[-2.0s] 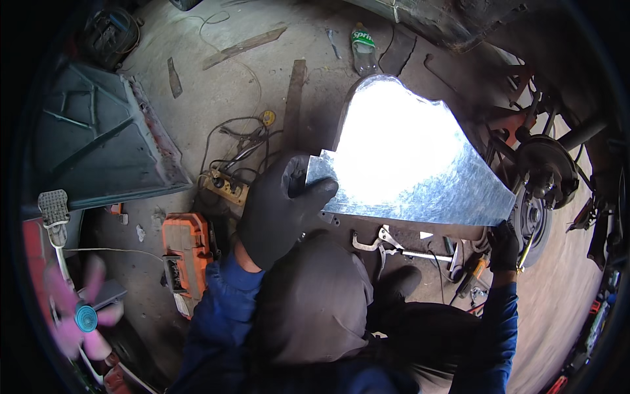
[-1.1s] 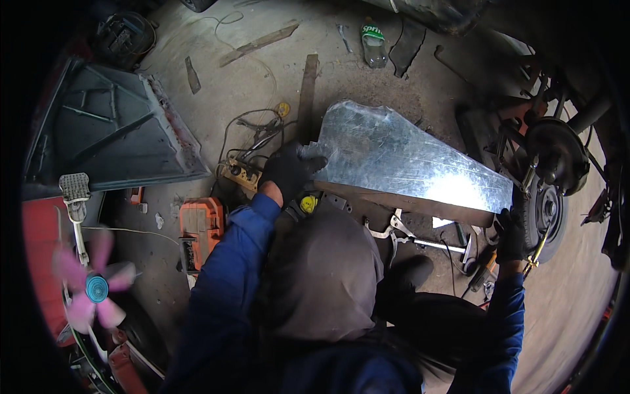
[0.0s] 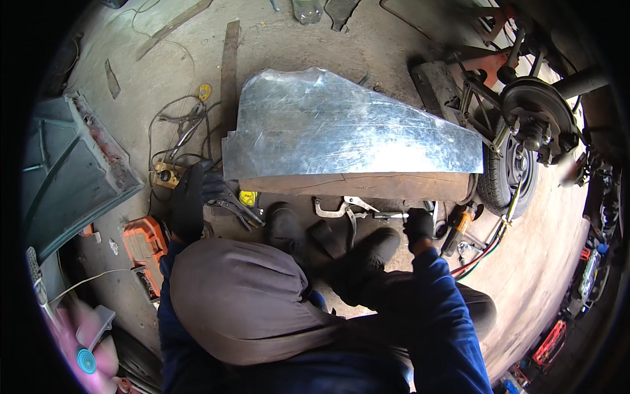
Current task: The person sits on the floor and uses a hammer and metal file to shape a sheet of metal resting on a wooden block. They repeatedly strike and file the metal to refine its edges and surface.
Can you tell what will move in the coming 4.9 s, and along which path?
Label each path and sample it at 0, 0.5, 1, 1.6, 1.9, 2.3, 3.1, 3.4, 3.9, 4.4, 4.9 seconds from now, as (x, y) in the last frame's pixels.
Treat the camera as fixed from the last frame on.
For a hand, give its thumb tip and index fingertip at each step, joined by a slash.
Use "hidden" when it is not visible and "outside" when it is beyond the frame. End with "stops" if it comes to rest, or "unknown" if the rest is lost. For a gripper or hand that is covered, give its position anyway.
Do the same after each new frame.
steel hammer with ribbed handle: (408, 215) (417, 215) (434, 212) (436, 244) (440, 238) (445, 231) (476, 240) (557, 281) (433, 222) (387, 211) (407, 236)
gray flat steel bar: hidden hidden hidden hidden hidden hidden hidden hidden hidden (161, 164) (205, 172)
left hand: (196, 169)/(209, 166) (224, 220)/(227, 216) (248, 240)/(246, 230) (236, 244)/(233, 234) (238, 242)/(235, 233) (230, 217)/(221, 204) (163, 258)/(158, 252) (148, 284)/(145, 280) (156, 276)/(157, 273) (140, 122)/(142, 118) (226, 150)/(229, 138)
right hand: (403, 212)/(406, 213) (379, 206)/(410, 208) (424, 236)/(428, 232) (439, 260)/(432, 253) (430, 264)/(421, 256) (468, 252)/(466, 244) (494, 280)/(484, 281) (511, 329)/(512, 286) (414, 246)/(411, 224) (387, 239)/(384, 227) (396, 270)/(400, 261)

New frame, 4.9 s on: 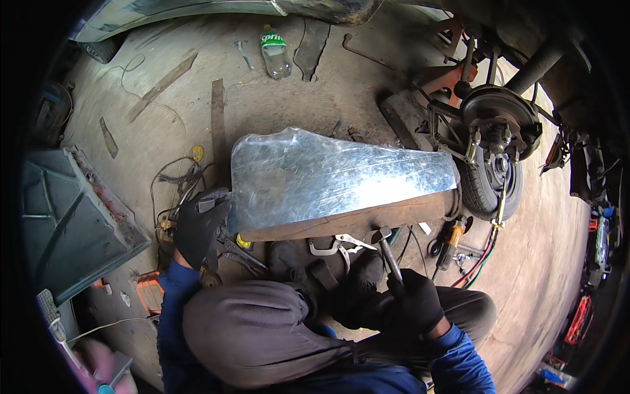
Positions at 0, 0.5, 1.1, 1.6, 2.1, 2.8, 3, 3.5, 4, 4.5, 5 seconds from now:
shiny cut metal sheet: (325, 179) (332, 176) (337, 175) (338, 169) (339, 171) (338, 163) stops
steel hammer with ribbed handle: (390, 260) (357, 255) (322, 231) (326, 221) (321, 219) (321, 225) stops
gray flat steel bar: (209, 229) (231, 222) (242, 232) (239, 225) (237, 226) (228, 231) (209, 210) (238, 190) (235, 164) (230, 160) (218, 160)
left hand: (224, 208)/(225, 197) (248, 206)/(247, 195) (256, 208)/(258, 203) (253, 201)/(253, 193) (253, 200)/(255, 190) (231, 190)/(235, 188) (191, 162)/(205, 169) (255, 202)/(260, 187) (244, 181)/(243, 171) (241, 177)/(243, 167) (231, 175)/(234, 167)
right hand: (389, 292)/(392, 284) (353, 288)/(346, 274) (333, 271)/(328, 256) (338, 245)/(339, 210) (336, 248)/(333, 212) (329, 258)/(328, 241) stops

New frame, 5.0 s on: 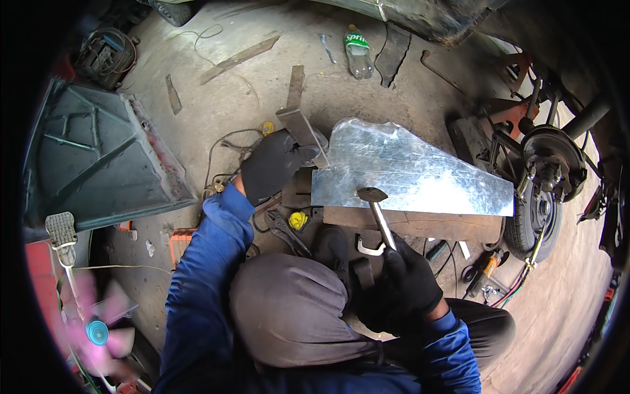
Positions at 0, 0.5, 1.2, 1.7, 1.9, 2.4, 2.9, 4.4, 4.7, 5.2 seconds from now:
steel hammer with ribbed handle: (381, 223) (386, 199) (383, 188) (393, 203) (387, 201) (384, 205) (396, 207) stops
gray flat steel bar: (305, 135) (270, 199) hidden hidden hidden hidden hidden hidden hidden hidden
left hand: (316, 151)/(318, 146) (279, 206)/(277, 200) (275, 185)/(272, 175) (356, 186)/(364, 160) (336, 187)/(346, 173) (338, 190)/(344, 180) (356, 155)/(360, 143) unknown
right hand: (388, 252)/(384, 239) (399, 236)/(403, 203) (401, 217)/(399, 191) (537, 213)/(554, 195) unknown

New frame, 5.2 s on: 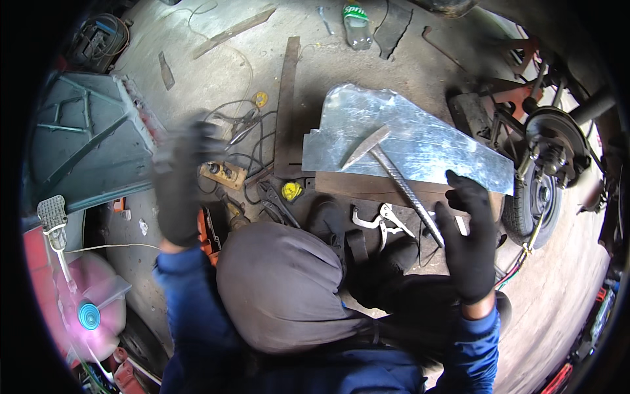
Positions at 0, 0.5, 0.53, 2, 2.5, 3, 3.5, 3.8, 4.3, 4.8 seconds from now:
left hand: (202, 156)/(208, 128) (287, 206)/(284, 194) (287, 207)/(283, 195) (310, 203)/(313, 189) (278, 211)/(275, 200) (273, 252)/(271, 237) (283, 247)/(277, 240) (273, 254)/(268, 247) (253, 225)/(253, 220) (315, 114)/(318, 99)
right hand: (441, 214)/(455, 179) (417, 211)/(417, 178) (418, 210)/(417, 178) (420, 209)/(423, 175) (419, 210)/(424, 176) (425, 209)/(426, 174) (416, 212)/(417, 181) stops

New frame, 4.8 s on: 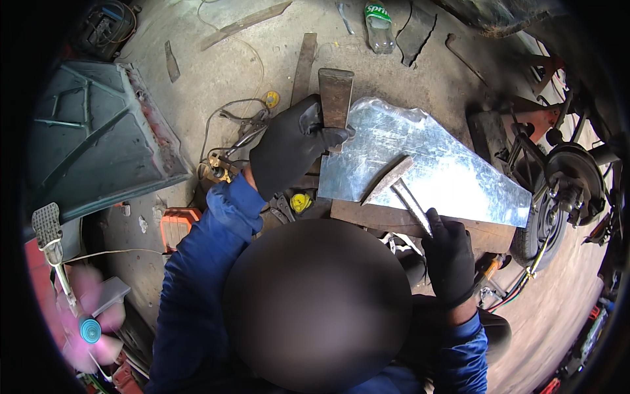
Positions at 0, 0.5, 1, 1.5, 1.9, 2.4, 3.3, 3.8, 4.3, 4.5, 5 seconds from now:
steel hammer with ribbed handle: (408, 200) (410, 201) (412, 207) (411, 206) (413, 207) (414, 207) (455, 202) (564, 205) (490, 201) (566, 173) (495, 187)
rusty flat steel chisel bar: (336, 106) (332, 127) (327, 119) (339, 134) (335, 133) (342, 137) (357, 149) (363, 149) (343, 147) (351, 148) (348, 149)
left hand: (338, 133)/(341, 114) (348, 143)/(350, 137) (343, 145)/(344, 132) (349, 160)/(347, 138) (341, 161)/(343, 140) (344, 161)/(345, 143) (351, 169)/(351, 152) (354, 168)/(354, 149) (350, 167)/(350, 151) stops
right hand: (429, 241)/(432, 211) (430, 242)/(432, 212) (436, 243)/(435, 215) (434, 243)/(436, 214) (436, 243)/(437, 215) (438, 240)/(438, 215) (470, 298)/(485, 242) (493, 305)/(503, 251) (487, 285)/(506, 234) (541, 292)/(571, 227) (484, 282)/(508, 221)

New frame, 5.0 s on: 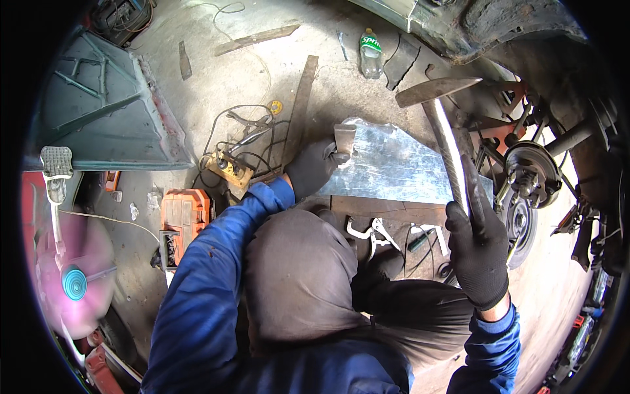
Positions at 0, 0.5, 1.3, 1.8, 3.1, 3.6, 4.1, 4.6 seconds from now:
steel hammer with ribbed handle: (448, 148) (405, 161) (563, 120) (493, 122) (424, 160) (505, 136) (433, 166) (428, 164)
rusty flat steel chisel bar: (344, 143) (353, 147) (356, 143) (351, 142) (365, 146) (360, 144) (357, 145) (376, 148)
left hand: (346, 156)/(346, 148) (352, 157)/(349, 148) (354, 158)/(351, 150) (354, 159)/(352, 150) (363, 160)/(361, 151) (361, 162)/(359, 153) (360, 162)/(355, 156) (368, 162)/(365, 155)
right hand: (452, 215)/(461, 171) (444, 217)/(448, 173) (512, 189)/(529, 141) (496, 198)/(508, 153) (447, 214)/(453, 174) (503, 207)/(510, 173) (450, 225)/(456, 186) (464, 215)/(468, 175)

